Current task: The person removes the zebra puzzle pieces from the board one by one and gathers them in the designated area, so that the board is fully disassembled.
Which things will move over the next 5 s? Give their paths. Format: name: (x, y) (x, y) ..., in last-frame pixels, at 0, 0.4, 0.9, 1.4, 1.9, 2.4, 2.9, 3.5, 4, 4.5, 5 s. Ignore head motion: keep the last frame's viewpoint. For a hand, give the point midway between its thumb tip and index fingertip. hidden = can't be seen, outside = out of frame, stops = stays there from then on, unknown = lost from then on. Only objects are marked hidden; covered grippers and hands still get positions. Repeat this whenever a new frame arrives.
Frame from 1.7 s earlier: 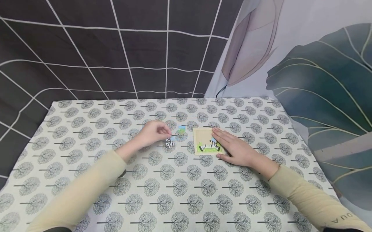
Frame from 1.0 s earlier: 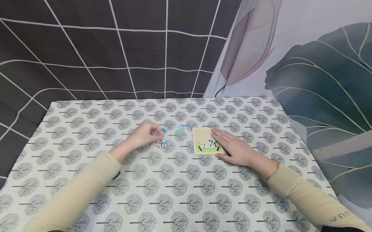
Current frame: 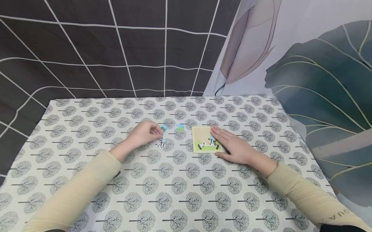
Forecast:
left hand: (163, 135) (172, 134) (196, 133) (211, 135) (213, 136) (215, 141) (215, 139) (215, 139) (216, 138) (216, 140) (218, 141)

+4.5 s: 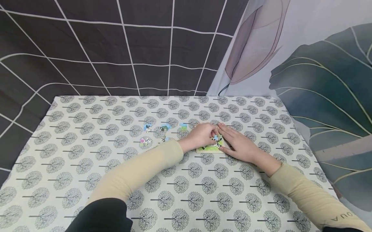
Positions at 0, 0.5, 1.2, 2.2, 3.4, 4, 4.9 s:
blue-green puzzle piece with zebra rump: (217, 138) (217, 137) (202, 134) (183, 141) stops
left hand: (219, 140) (221, 141) (205, 134) (185, 141) (185, 141) (185, 140) (204, 140)

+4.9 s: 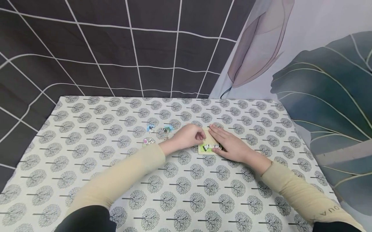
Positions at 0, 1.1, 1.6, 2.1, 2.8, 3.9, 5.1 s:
green corner puzzle piece with front hoof: (205, 148) (205, 147) (205, 147) (205, 149) (188, 149) (147, 157) (148, 158)
left hand: (206, 141) (209, 147) (209, 146) (210, 144) (191, 144) (151, 151) (172, 139)

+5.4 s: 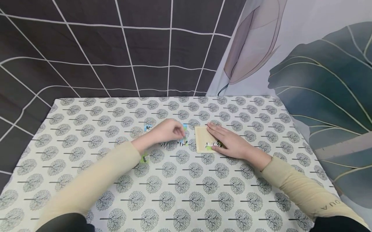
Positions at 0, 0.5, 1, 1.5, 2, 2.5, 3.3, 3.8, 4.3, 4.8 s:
green edge puzzle piece with zebra belly: (210, 146) (210, 146) (210, 146) (210, 146) (212, 146) (212, 146) (205, 142) (181, 149) (167, 158) (165, 159)
left hand: (185, 137) (203, 139) (210, 141) (211, 143) (212, 146) (212, 146) (205, 139) (180, 146) (168, 155) (165, 156)

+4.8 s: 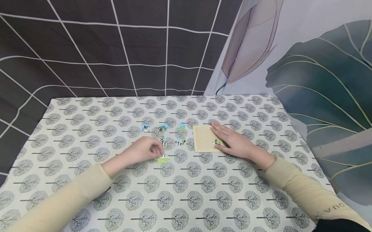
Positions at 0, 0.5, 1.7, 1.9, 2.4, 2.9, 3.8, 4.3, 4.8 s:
green corner puzzle piece with hind hoof: (217, 142) (217, 142) (217, 142) (217, 142) (217, 142) (217, 142) (216, 145) (216, 144) (201, 146)
left hand: (163, 156) (165, 151) (207, 133) (211, 135) (216, 137) (218, 140) (218, 139) (218, 139) (203, 139)

